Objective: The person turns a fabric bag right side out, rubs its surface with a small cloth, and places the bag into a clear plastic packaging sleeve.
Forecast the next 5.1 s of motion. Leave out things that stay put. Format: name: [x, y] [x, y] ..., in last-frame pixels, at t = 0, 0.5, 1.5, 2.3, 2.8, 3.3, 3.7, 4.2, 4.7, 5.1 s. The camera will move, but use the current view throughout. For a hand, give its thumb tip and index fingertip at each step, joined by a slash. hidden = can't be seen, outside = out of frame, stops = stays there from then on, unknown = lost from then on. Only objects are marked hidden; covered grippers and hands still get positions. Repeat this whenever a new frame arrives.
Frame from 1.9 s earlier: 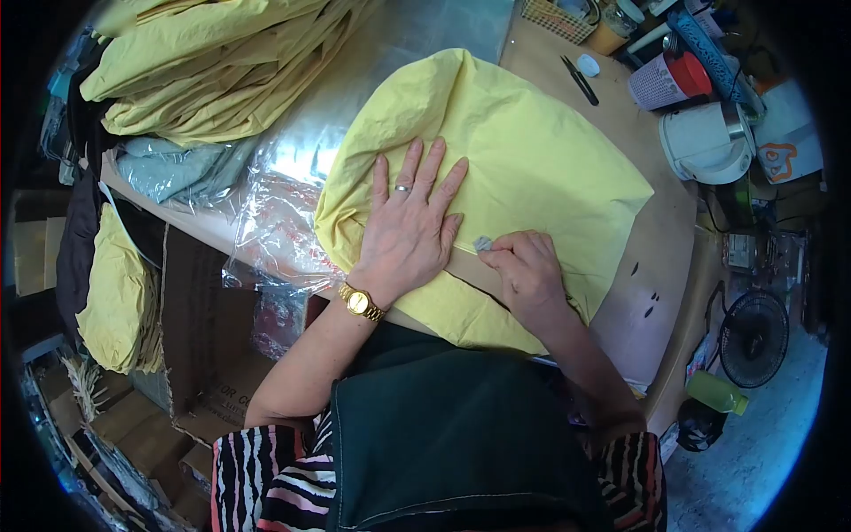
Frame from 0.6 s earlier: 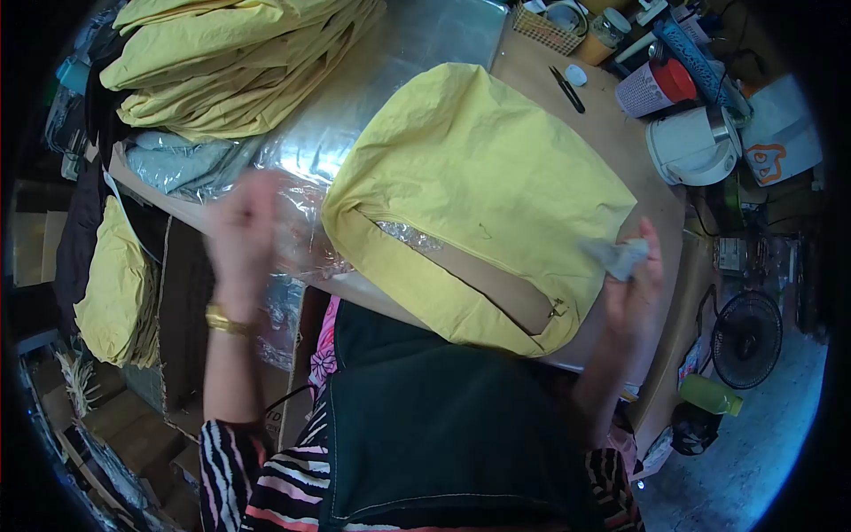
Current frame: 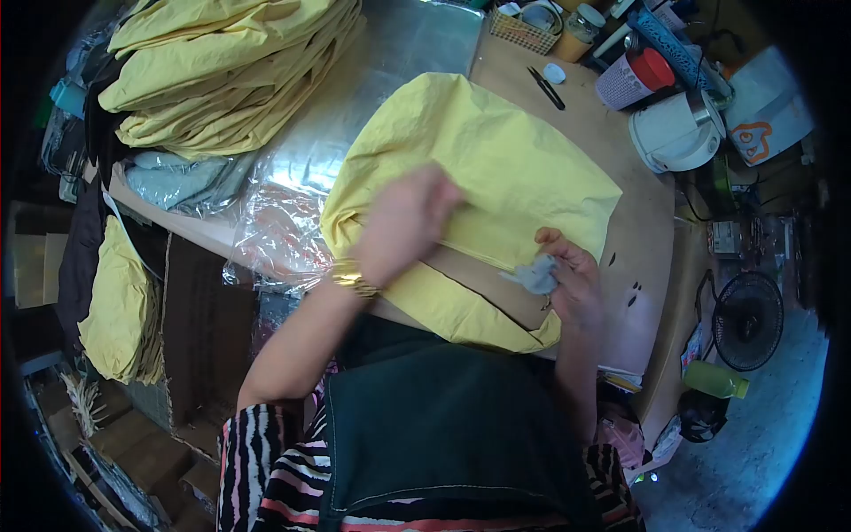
yellow fabric shoulder bag: [476, 189] [476, 196] [475, 200] [475, 198] [473, 202] stops
small grey cloth: [535, 275] [464, 240] [467, 244] [468, 248] [486, 283] [459, 243] [472, 255] [479, 255] [462, 244] [472, 245]
left hand: [454, 193]/[437, 196] [439, 221]/[454, 180] [443, 226]/[458, 185] [443, 228]/[457, 185] [438, 249]/[442, 240] [446, 230]/[436, 228] stops
right hand: [552, 255]/[550, 247] [485, 254]/[478, 250] [484, 258]/[478, 258] [477, 254]/[474, 257] [506, 278]/[503, 277] [477, 254]/[470, 250] [486, 265]/[474, 263] [493, 266]/[484, 265] [481, 257]/[470, 254] [482, 253]/[474, 253]

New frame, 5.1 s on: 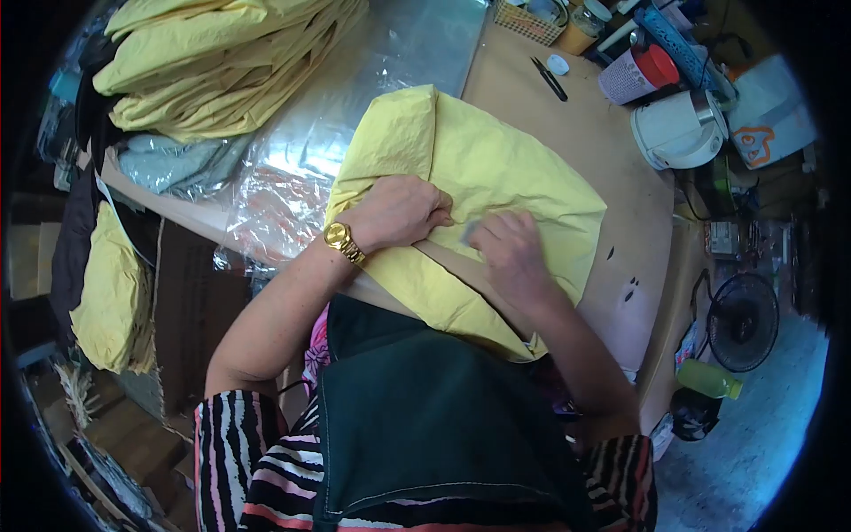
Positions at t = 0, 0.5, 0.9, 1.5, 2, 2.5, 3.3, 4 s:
yellow fabric shoulder bag: [472, 193] [479, 196] [483, 204] [555, 198] [533, 185] [535, 189] [545, 190] [538, 182]
small grey cloth: [471, 233] [466, 237] [484, 248] [556, 189] hidden hidden [458, 280] [481, 259]
left hand: [448, 219]/[435, 218] [447, 223]/[435, 220] [448, 224]/[437, 219] [409, 266]/[427, 228] [441, 241]/[436, 220] [440, 262]/[443, 230] [456, 269]/[454, 227] [461, 265]/[452, 248]
right hand: [481, 242]/[473, 241] [479, 248]/[481, 245] [488, 259]/[487, 253] [567, 189]/[566, 187] [561, 200]/[563, 199] [563, 217]/[564, 215] [475, 272]/[476, 272] [490, 240]/[489, 235]

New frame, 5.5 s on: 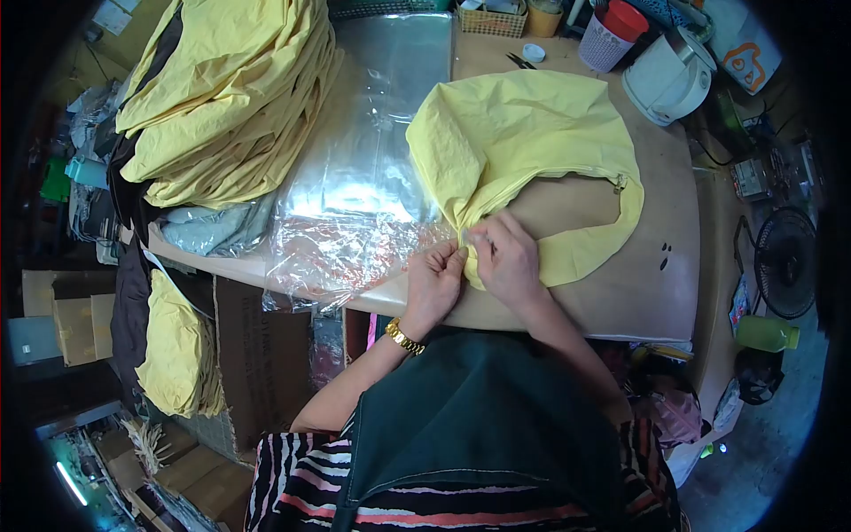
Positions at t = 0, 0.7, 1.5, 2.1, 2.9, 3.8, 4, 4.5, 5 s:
yellow fabric shoulder bag: [519, 149] [512, 150] [514, 147] [440, 166] [425, 162] [425, 139] [418, 143] [411, 153] [408, 154]
small grey cloth: [471, 237] [463, 230] [490, 256] [505, 227] [508, 224] [526, 245] [503, 252] [504, 248] [525, 228]
left hand: [464, 249]/[475, 248] [463, 252]/[475, 251] [467, 253]/[475, 243] [481, 288]/[468, 270] [517, 302]/[495, 302] [499, 267]/[509, 261] [489, 269]/[500, 266] [486, 267]/[496, 264] [488, 247]/[481, 262]
right hand: [477, 234]/[479, 234] [468, 226]/[470, 226] [490, 251]/[489, 250] [504, 237]/[506, 232] [484, 215]/[500, 212] [518, 250]/[519, 230] [491, 248]/[500, 244] [490, 245]/[500, 243] [512, 225]/[512, 220]

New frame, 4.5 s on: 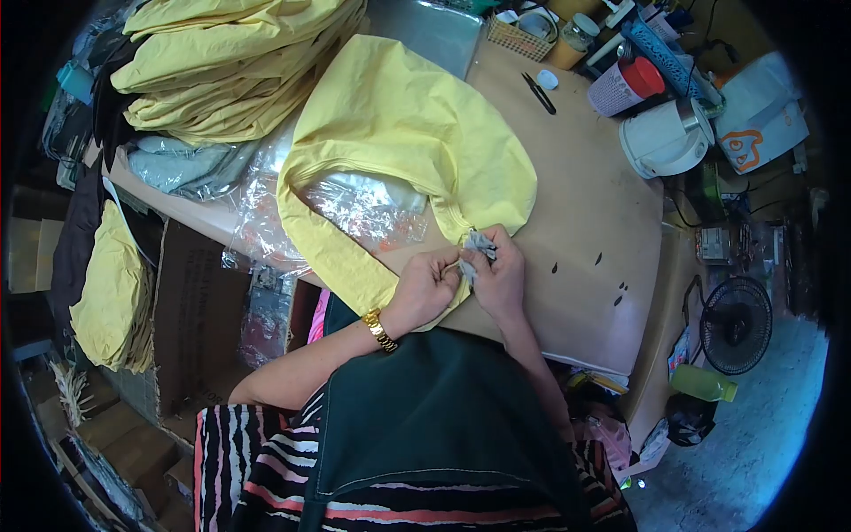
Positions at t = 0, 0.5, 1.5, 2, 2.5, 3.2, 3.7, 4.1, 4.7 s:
yellow fabric shoulder bag: [412, 138] [410, 139] [464, 196] [468, 199] [719, 94] [525, 196] [524, 223] [528, 219] [524, 225]
small grey cloth: [476, 253] [499, 237] [540, 94] stops
left hand: [458, 267]/[468, 266] [467, 248]/[455, 261] [344, 196]/[324, 170] [387, 83]/[389, 93] outside [390, 175]/[397, 163] [428, 179]/[431, 172] [435, 243]/[430, 238] [428, 157]/[432, 172]
right hand: [466, 247]/[475, 247] [491, 233]/[491, 228] [565, 172]/[587, 152] [585, 173]/[591, 171] [763, 269]/[759, 269] [599, 261]/[605, 259] [590, 218]/[601, 214] [472, 187]/[485, 193] [447, 222]/[474, 231]

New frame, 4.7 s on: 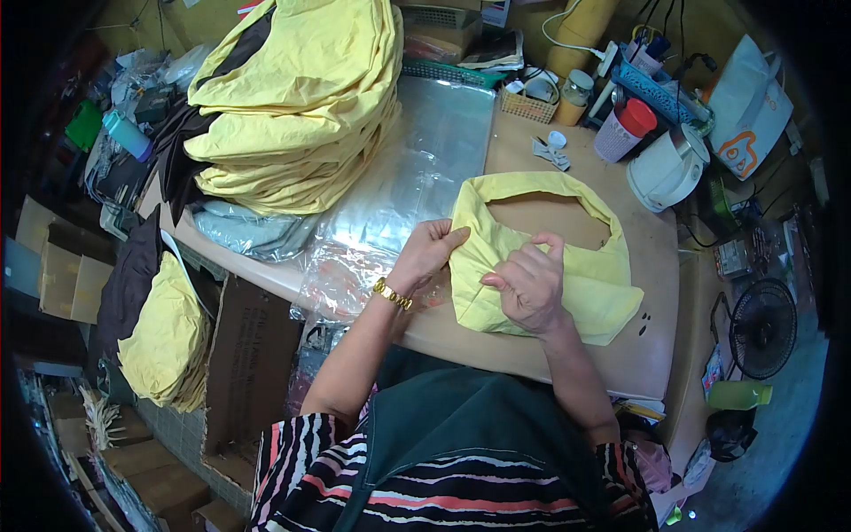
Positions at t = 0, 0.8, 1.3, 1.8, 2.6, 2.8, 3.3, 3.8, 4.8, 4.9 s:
yellow fabric shoulder bag: [543, 273] [529, 273] [519, 269] [544, 279] [522, 265] [527, 270] [538, 282] [522, 290] [526, 282] [528, 280]
left hand: [463, 225]/[468, 237] [428, 233]/[423, 242] [592, 308]/[581, 292] [606, 330]/[621, 284] [433, 287]/[430, 279] [437, 298]/[436, 290] [522, 323]/[533, 265] [478, 300]/[459, 247] [448, 192]/[467, 203] [442, 199]/[459, 200]
right hand: [482, 275]/[502, 280] [612, 273]/[613, 295] [589, 342]/[579, 351] [592, 349]/[610, 340] [584, 334]/[585, 335] [592, 333]/[594, 333] [585, 306]/[613, 273] [550, 322]/[578, 286] [646, 280]/[615, 243] [646, 278]/[615, 243]

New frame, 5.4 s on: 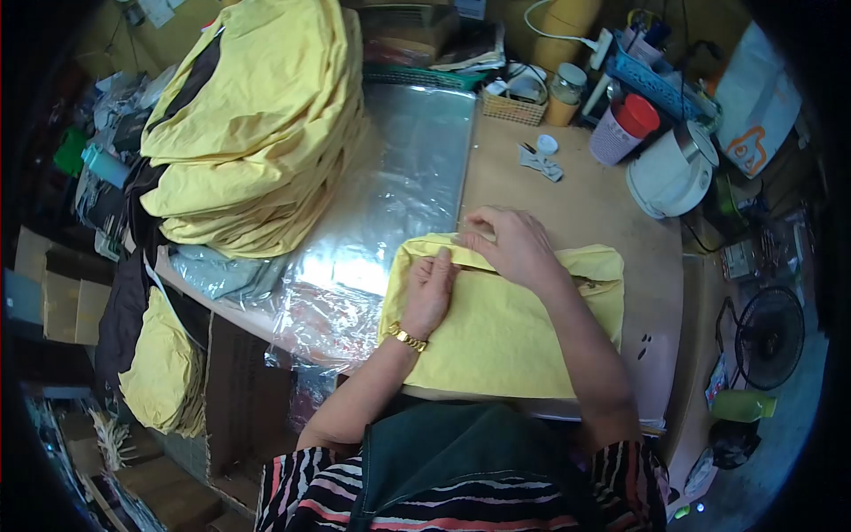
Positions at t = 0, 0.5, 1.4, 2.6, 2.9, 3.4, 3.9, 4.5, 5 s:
yellow fabric shoulder bag: [503, 319] [491, 317] [489, 322] [498, 328] [504, 330] [496, 322] [513, 321] [502, 315] [484, 310]
left hand: [440, 248]/[451, 272] [423, 232]/[459, 245] [449, 271]/[458, 302] [521, 265]/[516, 248] [527, 275]/[527, 262] [554, 281]/[542, 298] [587, 309]/[566, 332] [571, 296]/[564, 316] [557, 267]/[549, 296]
right hand: [470, 226]/[483, 224] [460, 218]/[469, 220] [443, 230]/[463, 235] [528, 246]/[538, 245] [525, 233]/[533, 240] [553, 260]/[562, 267] [566, 260]/[569, 274] [577, 265]/[575, 274] [558, 176]/[560, 172]

